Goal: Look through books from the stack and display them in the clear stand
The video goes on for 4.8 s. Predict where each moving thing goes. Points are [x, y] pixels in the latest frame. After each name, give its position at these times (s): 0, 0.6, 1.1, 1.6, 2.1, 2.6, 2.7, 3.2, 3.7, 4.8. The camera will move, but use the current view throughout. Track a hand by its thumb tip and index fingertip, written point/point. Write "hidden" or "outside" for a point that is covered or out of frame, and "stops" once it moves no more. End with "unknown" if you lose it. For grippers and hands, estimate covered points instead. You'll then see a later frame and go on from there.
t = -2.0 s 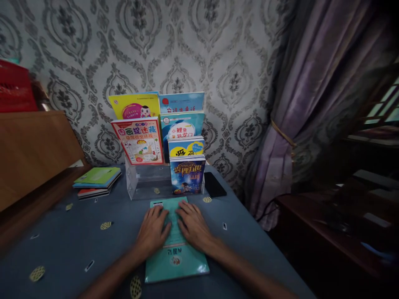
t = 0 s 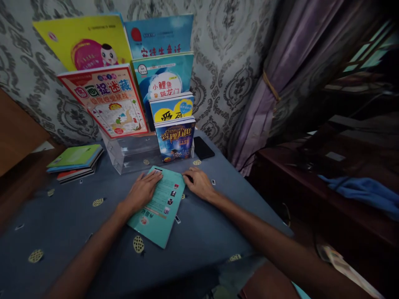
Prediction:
teal illustrated paperback book (西游记): [158, 202] [155, 203] [154, 201] [154, 199] [154, 199] [152, 200] [153, 201] [154, 200] [152, 201] [146, 202]
left hand: [156, 183]/[163, 176] [186, 197]/[182, 184] [184, 198]/[181, 195] [183, 195]/[180, 196] [181, 193]/[178, 197] [184, 201]/[181, 196] [183, 202]/[181, 196] [153, 196]/[156, 186] [152, 196]/[156, 186] [137, 245]/[150, 231]
right hand: [184, 176]/[181, 177] [187, 172]/[184, 175] [187, 176]/[183, 179] [189, 175]/[182, 176] [189, 177]/[182, 177] [184, 190]/[186, 195] [187, 194]/[186, 197] [187, 191]/[180, 190] [183, 198]/[175, 190] [171, 219]/[157, 211]

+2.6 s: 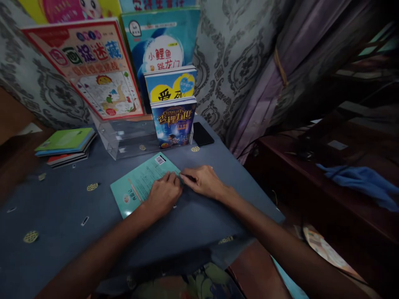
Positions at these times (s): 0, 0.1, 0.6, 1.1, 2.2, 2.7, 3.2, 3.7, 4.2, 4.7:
teal illustrated paperback book (西游记): [148, 185] [150, 186] [150, 185] [148, 186] [142, 187] stops
left hand: [181, 186]/[178, 182] [180, 187]/[178, 182] [149, 181]/[152, 171] [148, 181]/[152, 172] [133, 228]/[145, 214] [130, 221]/[139, 212] [126, 216]/[136, 210] [126, 214]/[135, 213] [128, 231]/[138, 215] [122, 227]/[133, 210]
right hand: [181, 176]/[183, 180] [184, 180]/[183, 182] [185, 177]/[178, 176] [180, 183]/[171, 176] [167, 203]/[153, 195] [147, 222]/[140, 212] [141, 214]/[138, 208] [141, 219]/[138, 211] [140, 230]/[137, 221] [136, 235]/[129, 229]

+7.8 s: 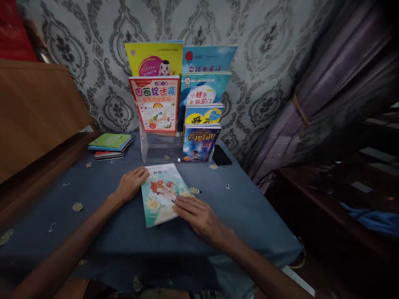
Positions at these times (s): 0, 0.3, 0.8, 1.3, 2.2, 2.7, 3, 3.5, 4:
teal illustrated paperback book (西游记): [165, 191] [161, 194] [163, 195] [162, 196] [153, 198] [150, 197] stops
left hand: [145, 180]/[148, 178] [141, 182]/[148, 176] [139, 180]/[143, 175] [141, 180]/[142, 176] [157, 173]/[156, 175] [175, 190]/[171, 184] [174, 189]/[171, 187] [174, 185]/[169, 189] [172, 182]/[168, 189]
right hand: [183, 215]/[173, 212] [170, 227]/[166, 223] [146, 189]/[137, 177] [167, 176]/[165, 168] [181, 174]/[175, 171] [183, 172]/[177, 168] [183, 172]/[177, 168] [186, 168]/[181, 165] [187, 167]/[182, 163]

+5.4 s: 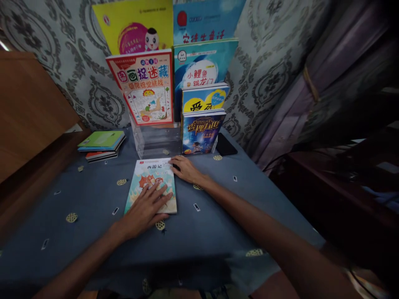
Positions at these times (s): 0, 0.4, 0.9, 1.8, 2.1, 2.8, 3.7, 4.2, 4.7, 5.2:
teal illustrated paperback book (西游记): [152, 184] [154, 181] [153, 180] [154, 181] [153, 182] [152, 182] [154, 183] [153, 183] [157, 184] [162, 169]
left hand: [166, 214]/[173, 194] [169, 209]/[172, 194] [168, 202]/[171, 196] [166, 203]/[172, 197] [168, 208]/[171, 199] [136, 218]/[144, 207] [146, 173]/[143, 170] [139, 171]/[136, 164] unknown
right hand: [170, 168]/[166, 164] [171, 166]/[167, 160] [171, 175]/[166, 168] [171, 191]/[168, 179] [171, 207]/[168, 179] [171, 211]/[168, 178] [165, 169]/[166, 159] [159, 189]/[163, 173] [163, 176]/[171, 165] [190, 150]/[181, 143]

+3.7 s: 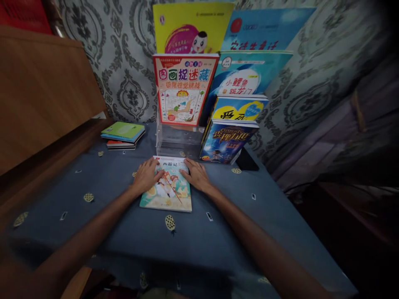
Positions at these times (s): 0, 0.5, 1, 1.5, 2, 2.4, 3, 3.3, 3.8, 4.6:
teal illustrated paperback book (西游记): [168, 182] [167, 182] [172, 183] [185, 170] [186, 180] [188, 175] [186, 178] [183, 191] stops
left hand: [162, 170]/[159, 166] [156, 166]/[154, 160] unknown
right hand: [181, 170]/[183, 161] [173, 189]/[178, 174] [181, 177]/[188, 167] [220, 157]/[207, 147] [214, 170]/[205, 158] [214, 177]/[205, 172] [206, 181]/[199, 177] [203, 201]/[192, 192] [171, 181]/[164, 172] [178, 182]/[184, 168]

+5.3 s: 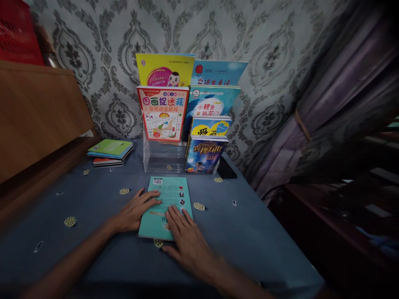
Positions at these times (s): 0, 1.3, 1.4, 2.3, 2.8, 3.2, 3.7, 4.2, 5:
teal illustrated paperback book (西游记): [167, 205] [162, 183] [162, 186] [166, 211] stops
right hand: [162, 249]/[161, 214] [179, 189]/[177, 187] [177, 194]/[175, 190] [174, 218]/[177, 197] [173, 219]/[177, 197] [180, 210]/[182, 188] [184, 204]/[183, 189] [152, 204]/[151, 190] [170, 207]/[176, 192]

